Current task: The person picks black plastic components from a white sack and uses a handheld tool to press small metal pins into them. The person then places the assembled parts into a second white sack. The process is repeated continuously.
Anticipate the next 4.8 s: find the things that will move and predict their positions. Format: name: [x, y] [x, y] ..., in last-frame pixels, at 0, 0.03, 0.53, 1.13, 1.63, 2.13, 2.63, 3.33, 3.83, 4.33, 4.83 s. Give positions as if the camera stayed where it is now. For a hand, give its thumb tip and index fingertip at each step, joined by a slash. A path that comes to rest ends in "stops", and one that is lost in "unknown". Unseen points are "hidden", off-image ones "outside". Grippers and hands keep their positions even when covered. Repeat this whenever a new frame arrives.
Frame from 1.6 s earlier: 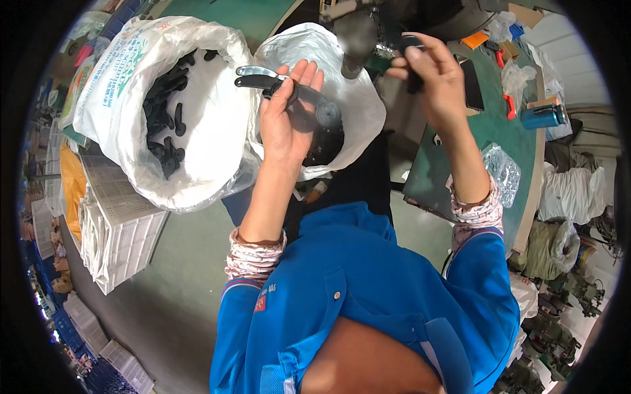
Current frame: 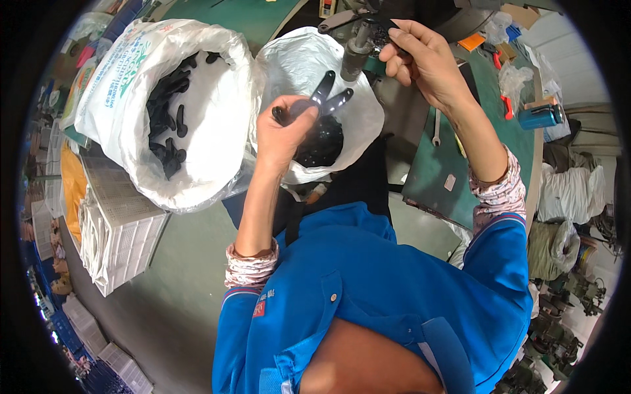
large printed white sack: [168, 112] [168, 112] [168, 112] [168, 112] [168, 112] [168, 112] [168, 112] [153, 117] [159, 122] [163, 115] [158, 121]
bunch of black plastic parts: [311, 103] [313, 107] [323, 134] [317, 135] [313, 142] [305, 140] hidden hidden hidden hidden hidden
black hinged plastic part: hidden hidden [337, 95] [378, 40] [374, 35] [390, 26] hidden hidden hidden hidden hidden
black hinged plastic part: hidden hidden hidden hidden hidden hidden [329, 135] [307, 183] [276, 185] hidden hidden
left hand: [314, 112]/[312, 107] [316, 114]/[313, 109] [343, 125]/[344, 110] [333, 109]/[332, 96] [324, 111]/[329, 102] [274, 101]/[296, 91] [256, 110]/[271, 94] [96, 106]/[92, 100] [143, 135]/[124, 108] [168, 149]/[167, 138] [238, 175]/[235, 155]
right hand: [392, 34]/[382, 27] [393, 32]/[382, 26] [348, 111]/[335, 77] [392, 28]/[380, 13] [386, 29]/[380, 18] [411, 30]/[398, 21] [322, 141]/[315, 128] [300, 190]/[302, 186] [254, 191]/[258, 196] [227, 159]/[230, 158] [237, 157]/[246, 161]

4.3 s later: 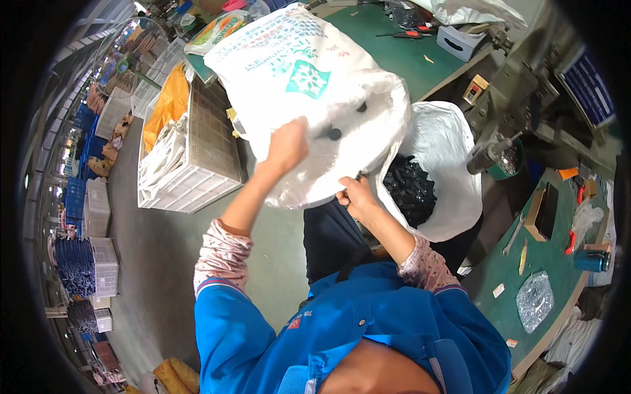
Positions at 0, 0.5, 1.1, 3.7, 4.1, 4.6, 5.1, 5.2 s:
large printed white sack: [311, 108] [305, 111] [306, 110] [290, 66] [317, 76] [311, 77] [316, 82] [315, 84]
black hinged plastic part: hidden hidden hidden hidden [341, 168] [361, 163] [381, 157] [385, 156]
left hand: [298, 138]/[301, 129] [348, 197]/[352, 179] [208, 82]/[219, 85] outside [309, 134]/[325, 106] [252, 26]/[257, 11] [276, 67]/[282, 39] [294, 95]/[315, 69]
right hand: [340, 177]/[341, 177] [354, 182]/[357, 189] [364, 217]/[369, 216] [318, 150]/[319, 151] [333, 140]/[331, 146] [361, 153]/[363, 144] [357, 156]/[361, 154] [366, 155]/[370, 152]

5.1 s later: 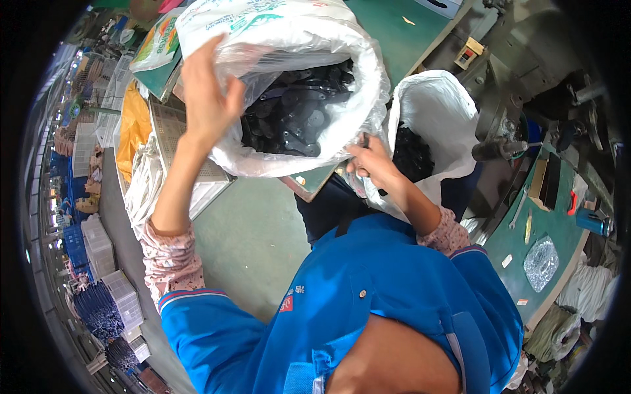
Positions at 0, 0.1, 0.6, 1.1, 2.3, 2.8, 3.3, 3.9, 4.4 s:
plain white sack: [430, 138] [430, 138] [430, 138] [430, 138] [430, 138] [430, 138] [430, 138] [433, 155] [456, 177]
black hinged plastic part: [374, 145] [378, 143] [354, 134] [398, 124] [420, 168] [429, 210] [453, 245] [494, 178] hidden
left hand: [230, 78]/[227, 43] [261, 106]/[280, 72] [181, 35]/[186, 23] [329, 133]/[354, 108] [283, 67]/[274, 56] [270, 83]/[262, 71] [262, 82]/[266, 57] [264, 100]/[269, 57] [265, 97]/[256, 59]
right hand: [346, 147]/[350, 142] [357, 147]/[360, 140] [341, 136]/[343, 136] [381, 127]/[382, 130] [405, 164]/[402, 156] [414, 204]/[411, 193] [443, 239]/[442, 228] [489, 183]/[488, 173] [426, 180]/[420, 157]

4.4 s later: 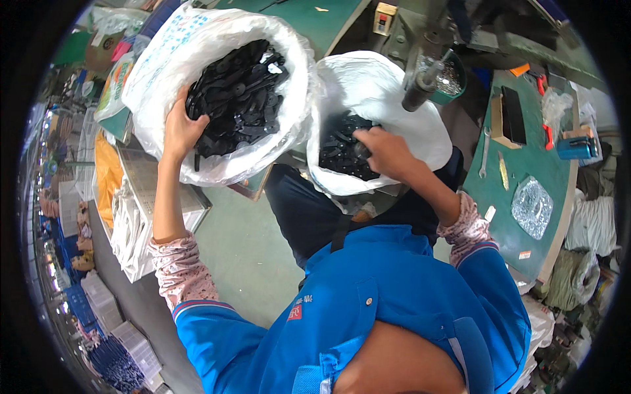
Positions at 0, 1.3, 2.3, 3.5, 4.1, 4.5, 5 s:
bunch of black plastic parts: hidden [335, 153] [388, 157] [367, 133] [368, 132] [343, 126] [352, 129]
black hinged plastic part: hidden [413, 124] [422, 129] [441, 59] [425, 78] hidden hidden
black hinged plastic part: hidden hidden hidden hidden hidden [399, 164] [395, 176]
left hand: [200, 113]/[187, 83] [332, 154]/[346, 129] [391, 174]/[409, 135] [363, 119]/[358, 86] [358, 116]/[355, 88] [337, 110]/[317, 89] [351, 114]/[319, 90]
right hand: [372, 152]/[359, 131] [415, 131]/[405, 119] [427, 124]/[407, 104] [452, 26]/[446, 40] [382, 176]/[370, 156] [405, 165]/[385, 155] [398, 155]/[384, 157]

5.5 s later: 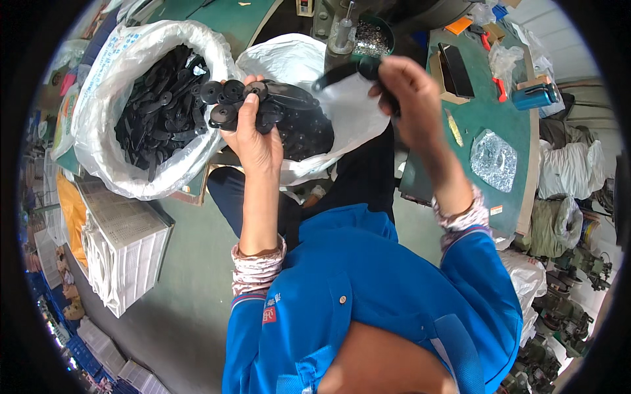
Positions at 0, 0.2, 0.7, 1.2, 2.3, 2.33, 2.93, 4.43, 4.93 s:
bunch of black plastic parts: [261, 106] [275, 104] [294, 103] [288, 103] [302, 111] [302, 112] [321, 122] [322, 119] [304, 119]
black hinged plastic part: [365, 73] [358, 15] [345, 19] [345, 19] hidden hidden hidden hidden hidden
black hinged plastic part: hidden hidden hidden [335, 100] [356, 19] [356, 19] [338, 25] hidden hidden
black hinged plastic part: hidden hidden hidden hidden hidden hidden [337, 73] [333, 28] [333, 28]
black hinged plastic part: hidden hidden hidden hidden hidden hidden hidden [330, 99] [346, 136]
left hand: [256, 97]/[233, 82] [275, 100]/[254, 82] [304, 101]/[279, 76] [299, 101]/[283, 80] [315, 124]/[311, 93] [316, 124]/[311, 94] [333, 136]/[330, 101] [335, 126]/[336, 109] [287, 101]/[311, 96]
right hand: [381, 71]/[371, 64] outside/[366, 2] [347, 69]/[342, 64] [336, 101]/[335, 93] outside/[351, 4] outside/[349, 7] [351, 65]/[342, 60] [337, 105]/[334, 98] [345, 146]/[325, 138]

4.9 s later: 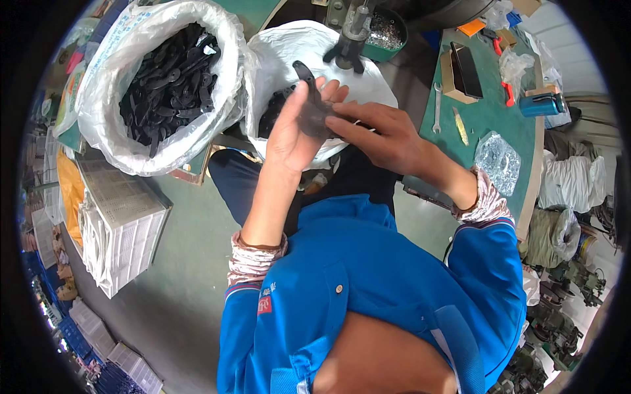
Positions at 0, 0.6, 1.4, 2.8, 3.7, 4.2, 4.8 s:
bunch of black plastic parts: [314, 103] [308, 93] [291, 93] [342, 144] hidden hidden hidden
black hinged plastic part: [355, 122] [366, 2] [366, 17] hidden hidden hidden hidden
black hinged plastic part: hidden hidden [387, 84] [350, 12] hidden hidden hidden
left hand: [298, 83]/[322, 82] [298, 86]/[309, 77] [277, 85]/[288, 78] [353, 154]/[355, 138] [227, 106]/[218, 95] [162, 83]/[160, 50] [172, 80]/[167, 54]
right hand: [353, 133]/[334, 121] outside [380, 81]/[381, 66] [367, 153]/[354, 129] [369, 165]/[362, 147] [347, 183]/[340, 170] [339, 187]/[326, 170]

